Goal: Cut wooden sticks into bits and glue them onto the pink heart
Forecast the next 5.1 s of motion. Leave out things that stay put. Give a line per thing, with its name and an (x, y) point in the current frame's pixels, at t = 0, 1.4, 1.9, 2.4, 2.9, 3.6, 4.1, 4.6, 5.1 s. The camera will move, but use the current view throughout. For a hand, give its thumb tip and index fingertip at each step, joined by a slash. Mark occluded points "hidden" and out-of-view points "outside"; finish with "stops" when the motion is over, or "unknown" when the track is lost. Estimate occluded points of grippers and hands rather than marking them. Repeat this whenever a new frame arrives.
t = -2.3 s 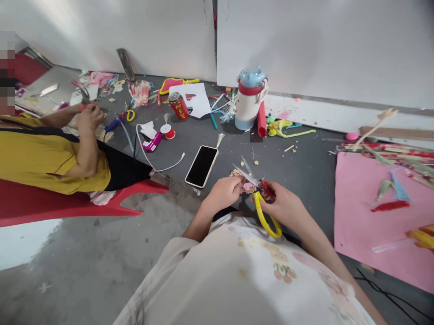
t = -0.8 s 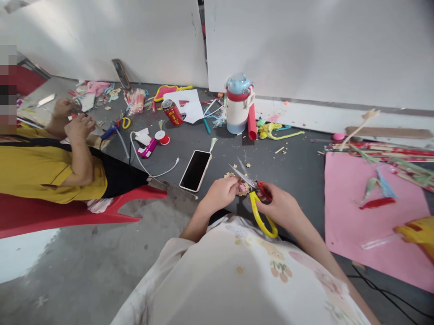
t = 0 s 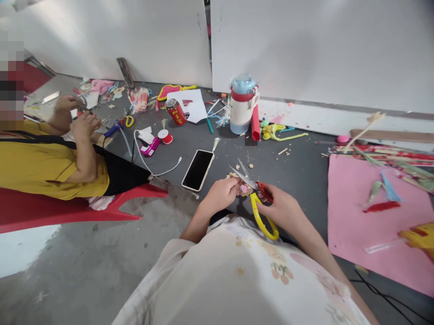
scissors with yellow and red handles: (255, 190) (257, 190) (258, 189) (258, 189) (259, 189) (259, 188) (267, 186) (274, 187) (275, 188)
thin wooden stick: (240, 181) (243, 181) (244, 180) (244, 180) (244, 180) (246, 179) (254, 176) (262, 177) (263, 177)
left hand: (239, 185)/(242, 191) (242, 185)/(244, 192) (242, 184)/(243, 192) (243, 184)/(244, 192) (243, 184)/(244, 192) (245, 182)/(246, 190) (254, 181)/(254, 189) (262, 180)/(260, 190) (263, 181)/(261, 190)
right hand: (254, 201)/(258, 193) (258, 201)/(260, 193) (258, 201)/(261, 194) (257, 200)/(261, 194) (258, 200)/(262, 195) (260, 200)/(262, 195) (268, 199)/(269, 192) (275, 200)/(276, 194) (274, 203)/(277, 196)

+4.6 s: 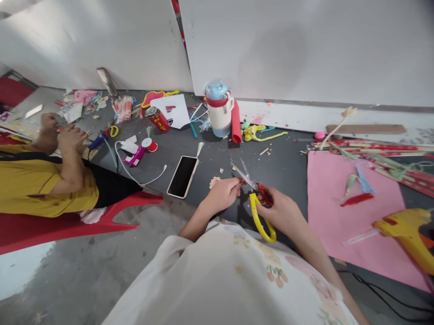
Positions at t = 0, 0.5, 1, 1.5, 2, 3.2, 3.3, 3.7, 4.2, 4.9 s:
scissors with yellow and red handles: (254, 190) (255, 191) (258, 194) stops
right hand: (255, 202)/(257, 197) (253, 206)/(258, 198) (259, 208)/(264, 207) (259, 210)/(267, 212) (258, 209)/(263, 194) (259, 209)/(265, 203) (258, 209)/(264, 199) (257, 209)/(263, 198) (256, 208)/(262, 198) (259, 206)/(268, 208)

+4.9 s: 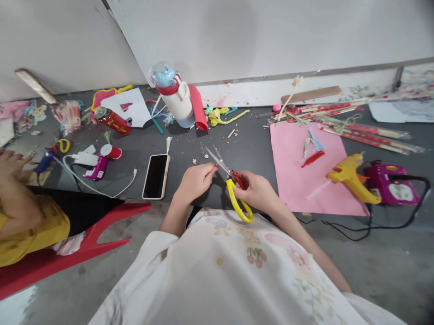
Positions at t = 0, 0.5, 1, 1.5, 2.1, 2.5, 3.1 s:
scissors with yellow and red handles: (231, 177) (232, 175) (229, 166) (227, 159) (228, 163) (228, 164) (232, 166)
thin wooden stick: (218, 163) (219, 160) (220, 153) (220, 143) (220, 146) (217, 147) (221, 152)
left hand: (217, 169)/(213, 179) (218, 166)/(213, 177) (217, 159)/(212, 168) (217, 150)/(214, 158) (216, 152)/(211, 160) (215, 152)/(212, 160) (218, 158)/(216, 164)
right hand: (232, 188)/(240, 188) (231, 186)/(241, 185) (228, 183)/(237, 179) (225, 175)/(232, 174) (229, 174)/(237, 178) (230, 175)/(237, 178) (232, 177)/(237, 177)

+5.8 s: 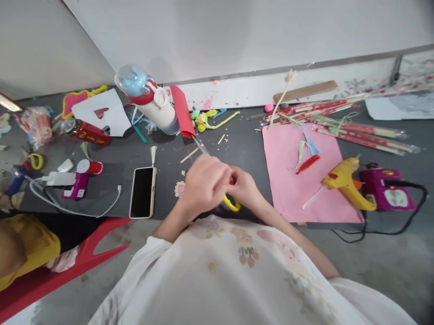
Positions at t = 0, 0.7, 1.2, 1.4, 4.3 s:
scissors with yellow and red handles: (205, 152) (223, 171) (225, 175) (225, 178) hidden
thin wooden stick: (190, 155) (197, 163) (207, 170) (207, 168) (197, 153)
left hand: (228, 172)/(227, 180) (193, 161)/(198, 166) (203, 173)/(208, 179) (201, 173)/(205, 180) (267, 185)/(261, 186)
right hand: (221, 182)/(223, 178) (226, 184)/(229, 173) (227, 188)/(228, 171) (228, 190)/(238, 186) unknown

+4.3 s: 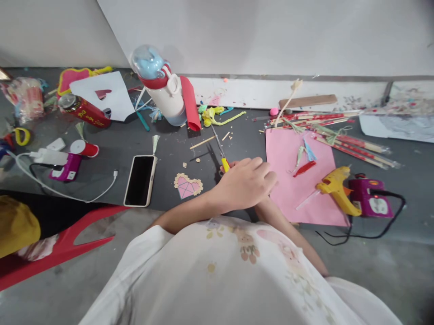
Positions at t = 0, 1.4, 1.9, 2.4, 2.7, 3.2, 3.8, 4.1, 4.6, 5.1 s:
scissors with yellow and red handles: hidden hidden hidden hidden (232, 167) (230, 177) stops
thin wooden stick: (203, 143) (203, 143) (203, 143) (203, 143) (211, 146) (211, 169) stops

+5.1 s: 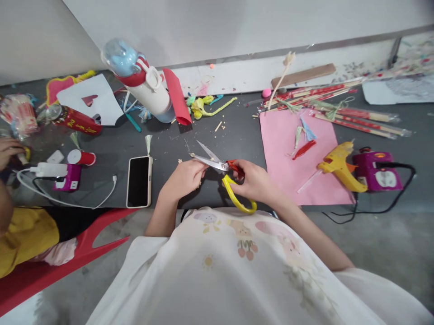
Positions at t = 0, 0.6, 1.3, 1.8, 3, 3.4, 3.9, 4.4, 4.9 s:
thin wooden stick: (207, 165) (207, 158) (208, 160) (204, 153) (205, 153) (208, 162) (207, 157) (206, 152) (209, 158)
left hand: (202, 169)/(203, 178) (200, 165)/(205, 172) (206, 165)/(208, 171) (201, 158)/(203, 162) (203, 159)/(206, 162) (205, 167)/(211, 167) (203, 162)/(207, 168) (204, 158)/(204, 159) (208, 165)/(209, 172)
right hand: (228, 183)/(232, 175) (230, 183)/(241, 180) (228, 180)/(235, 175) (229, 180)/(238, 178) (229, 181)/(236, 177) (226, 187)/(231, 166) (232, 183)/(242, 179) (228, 179)/(240, 180) (224, 182)/(231, 174)

